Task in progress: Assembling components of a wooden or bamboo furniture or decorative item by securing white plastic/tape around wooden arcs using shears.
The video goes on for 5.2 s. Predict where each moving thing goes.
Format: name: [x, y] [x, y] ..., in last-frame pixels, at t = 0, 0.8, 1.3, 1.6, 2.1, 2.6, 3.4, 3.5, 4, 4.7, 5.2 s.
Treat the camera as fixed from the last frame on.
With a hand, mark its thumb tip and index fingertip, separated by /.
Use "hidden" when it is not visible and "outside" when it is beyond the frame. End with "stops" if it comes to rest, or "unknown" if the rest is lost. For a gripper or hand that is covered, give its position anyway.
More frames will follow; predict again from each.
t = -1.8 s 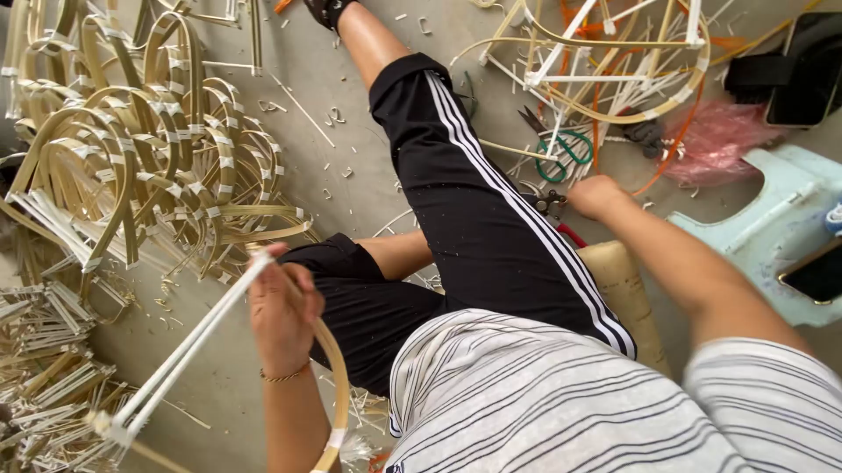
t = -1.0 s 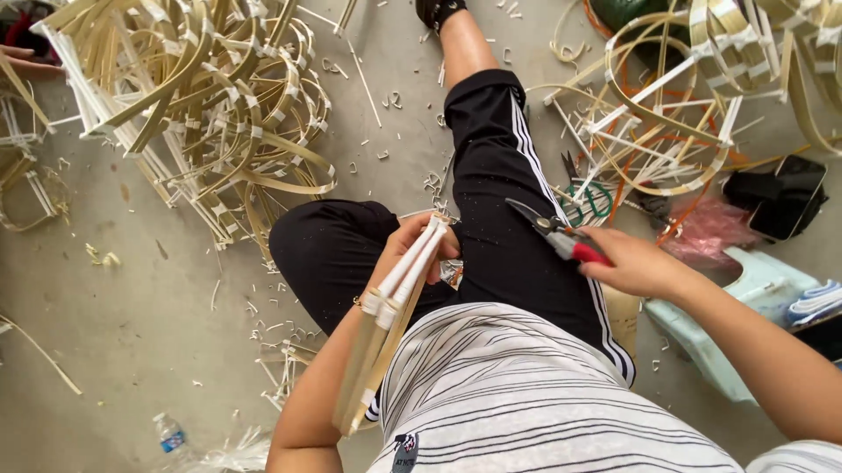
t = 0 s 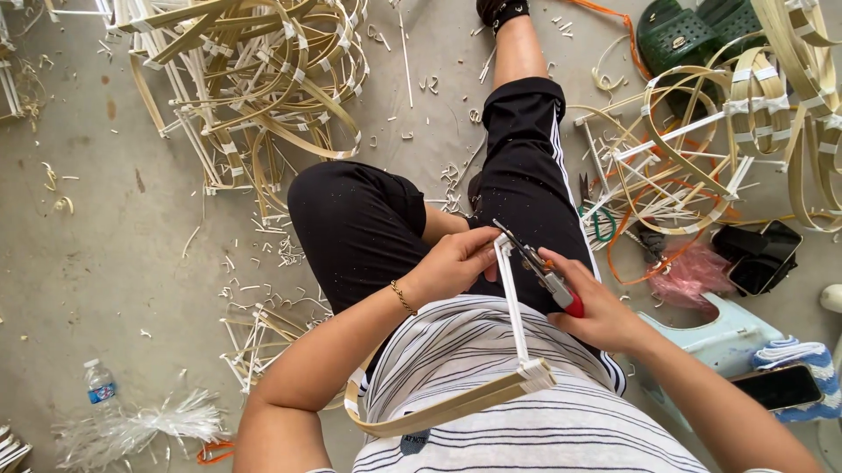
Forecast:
red-handled pruning shears: [546, 275] [533, 175] [529, 209] [543, 279] [514, 254] [514, 254] [569, 253] [578, 243] [550, 260] [568, 224] [601, 231]
bamboo arch with white crossbars: [454, 348] [421, 249] [469, 279] [417, 257] [415, 297] [417, 303] [443, 258] [419, 267] [454, 335] [425, 296] outside
left hand: [498, 253]/[510, 245] [396, 217]/[392, 166] [449, 204]/[462, 183] [452, 237]/[463, 216] [469, 309]/[469, 296] [485, 319]/[469, 309] [425, 168]/[431, 131] [428, 165]/[438, 127] [483, 228]/[501, 218] [473, 213]/[490, 204] [315, 144]/[299, 130]
right hand: [553, 321]/[540, 255] [499, 219]/[506, 185] [533, 253]/[539, 193] [562, 309]/[569, 250] [501, 298]/[515, 320] [496, 304]/[513, 319] [600, 290]/[606, 254] [603, 281]/[600, 258] [559, 315]/[546, 237] [555, 266]/[560, 245] [589, 253]/[619, 229]

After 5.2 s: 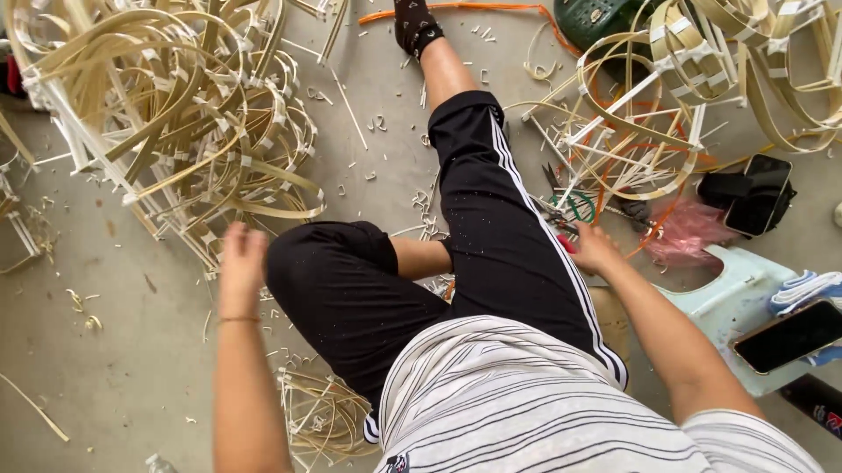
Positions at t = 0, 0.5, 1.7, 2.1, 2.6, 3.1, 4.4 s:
bamboo arch with white crossbars: [634, 95] [609, 111] [434, 252] [454, 262] [426, 294] [419, 295] hidden
left hand: [258, 234]/[241, 224] [294, 248]/[284, 239] [340, 270]/[339, 252] [377, 283]/[370, 265] [341, 269]/[330, 249] [343, 261]/[347, 260] [381, 231]/[382, 219]
right hand: [556, 251]/[579, 219] [602, 148]/[614, 139] [501, 275]/[489, 243] [531, 234]/[513, 215] [506, 277]/[495, 256] [499, 306]/[491, 278] [637, 172]/[643, 165]

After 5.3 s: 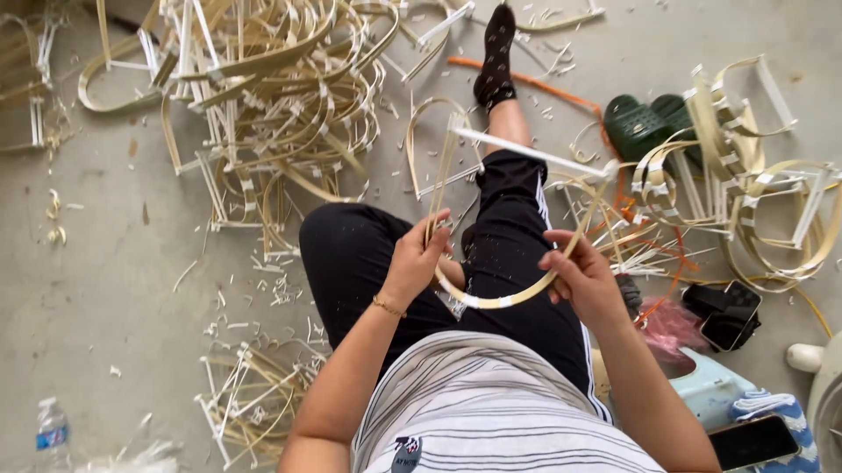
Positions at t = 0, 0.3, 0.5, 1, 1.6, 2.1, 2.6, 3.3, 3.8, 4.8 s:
bamboo arch with white crossbars: [516, 217] [474, 224] [426, 236] [446, 221] [550, 203] [560, 206] [485, 234] [471, 241] [280, 26] hidden
left hand: [446, 229]/[449, 215] [447, 234]/[455, 234] [446, 230]/[455, 239] [425, 232]/[433, 227] [428, 236]/[426, 208] [455, 266]/[452, 232] [411, 196]/[395, 168] [399, 190]/[404, 191] [353, 129]/[340, 124] [380, 181]/[367, 171]
right hand: [557, 260]/[553, 235] [520, 297]/[523, 273] [481, 316]/[480, 294] [505, 286]/[505, 257] [577, 242]/[580, 200] [581, 236]/[582, 199] [542, 278]/[538, 242] [527, 301]/[527, 255] [578, 239]/[579, 230] [591, 226]/[585, 222]

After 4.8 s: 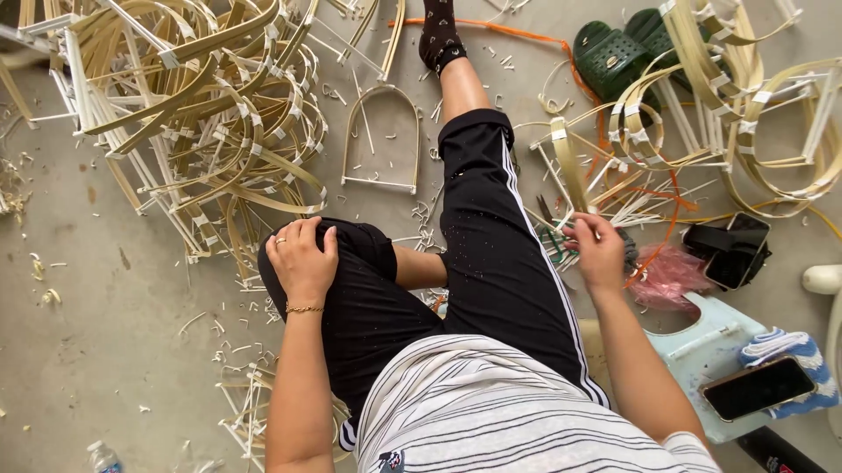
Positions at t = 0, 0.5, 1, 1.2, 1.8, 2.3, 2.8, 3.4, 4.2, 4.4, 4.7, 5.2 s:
bamboo arch with white crossbars: [570, 164] [515, 275] [493, 226] [501, 230] [461, 289] [447, 305] [446, 316] [327, 198] hidden hidden hidden hidden
left hand: [333, 229]/[318, 219] [421, 284]/[436, 268] [381, 294]/[376, 269] [397, 293]/[399, 275] [394, 291]/[380, 264] [361, 284]/[337, 260] [352, 278]/[356, 270] [228, 220]/[251, 209] [297, 255]/[287, 251] [295, 256]/[287, 253] [289, 254]/[281, 255] [305, 276]/[301, 277]
right hand: [581, 221]/[574, 216] [553, 317]/[584, 326] [544, 371]/[570, 325] [538, 325]/[516, 305] [527, 300]/[515, 275] [513, 317]/[509, 274] [505, 357]/[500, 309] [566, 295]/[576, 249] [510, 246]/[516, 230] [510, 238]/[513, 225] [522, 223]/[520, 214] [514, 227]/[513, 215]

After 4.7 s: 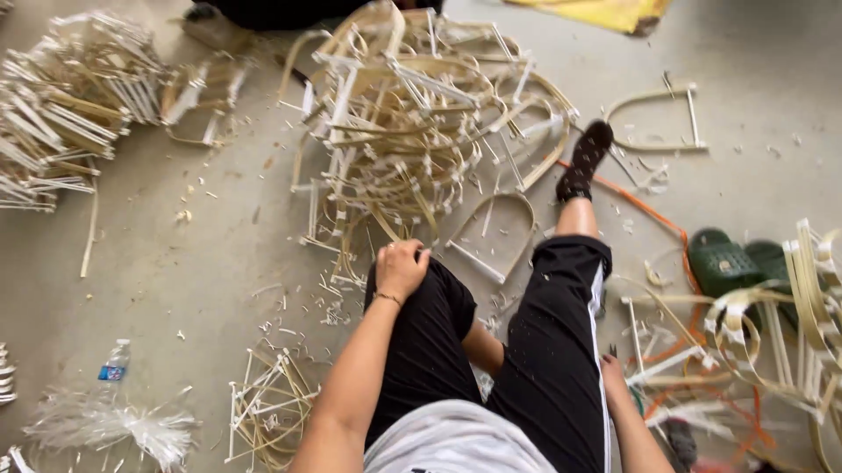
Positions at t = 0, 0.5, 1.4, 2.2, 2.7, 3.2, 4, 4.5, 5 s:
bamboo arch with white crossbars: hidden hidden [619, 365] [626, 326] [617, 348] [608, 357] [578, 364] [618, 387] [473, 102]
left hand: [427, 250]/[419, 248] [430, 270]/[424, 271] [547, 318]/[542, 317] [534, 343]/[541, 350] [533, 330]/[539, 325] [511, 335]/[521, 316] [496, 354]/[510, 338] [516, 352]/[526, 340] [450, 253]/[444, 242]
right hand: [597, 360]/[596, 353] [592, 354]/[593, 346] [635, 418]/[630, 405] [639, 405]/[635, 384] [637, 431]/[634, 402] [642, 436]/[646, 399] [624, 424]/[620, 391] [657, 432]/[668, 405] [703, 395]/[737, 384]

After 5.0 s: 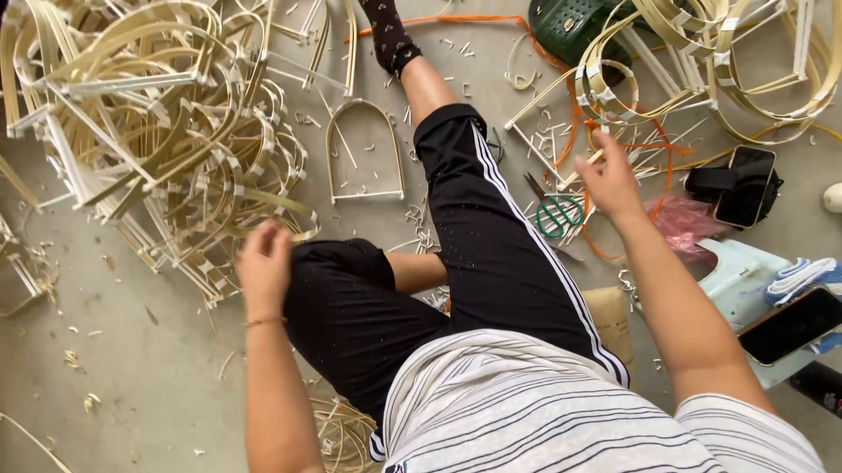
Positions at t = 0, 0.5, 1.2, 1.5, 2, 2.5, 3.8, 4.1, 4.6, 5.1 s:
bamboo arch with white crossbars: [625, 66] [611, 100] [499, 196] [478, 179] [474, 229] [437, 286] [428, 303] [429, 300] [460, 311] [464, 276]
bunch of taped bamboo arches: [638, 79] [619, 113] [535, 204] [528, 194] stops
left hand: [284, 231]/[272, 223] [313, 239]/[306, 238] [463, 228]/[463, 221] [412, 243]/[414, 228] [410, 266]/[412, 252] [389, 268]/[394, 244] [351, 270]/[340, 250] [350, 274]/[338, 251] [419, 378]/[403, 340] [376, 328]/[370, 302]
right hand: [578, 161]/[598, 129] [603, 134]/[614, 133] [502, 253]/[507, 244] [522, 288]/[519, 270] [519, 248]/[506, 228] [504, 303]/[498, 260] [507, 285]/[501, 238] [509, 282]/[503, 233] [512, 258]/[503, 220] [539, 230]/[548, 176]

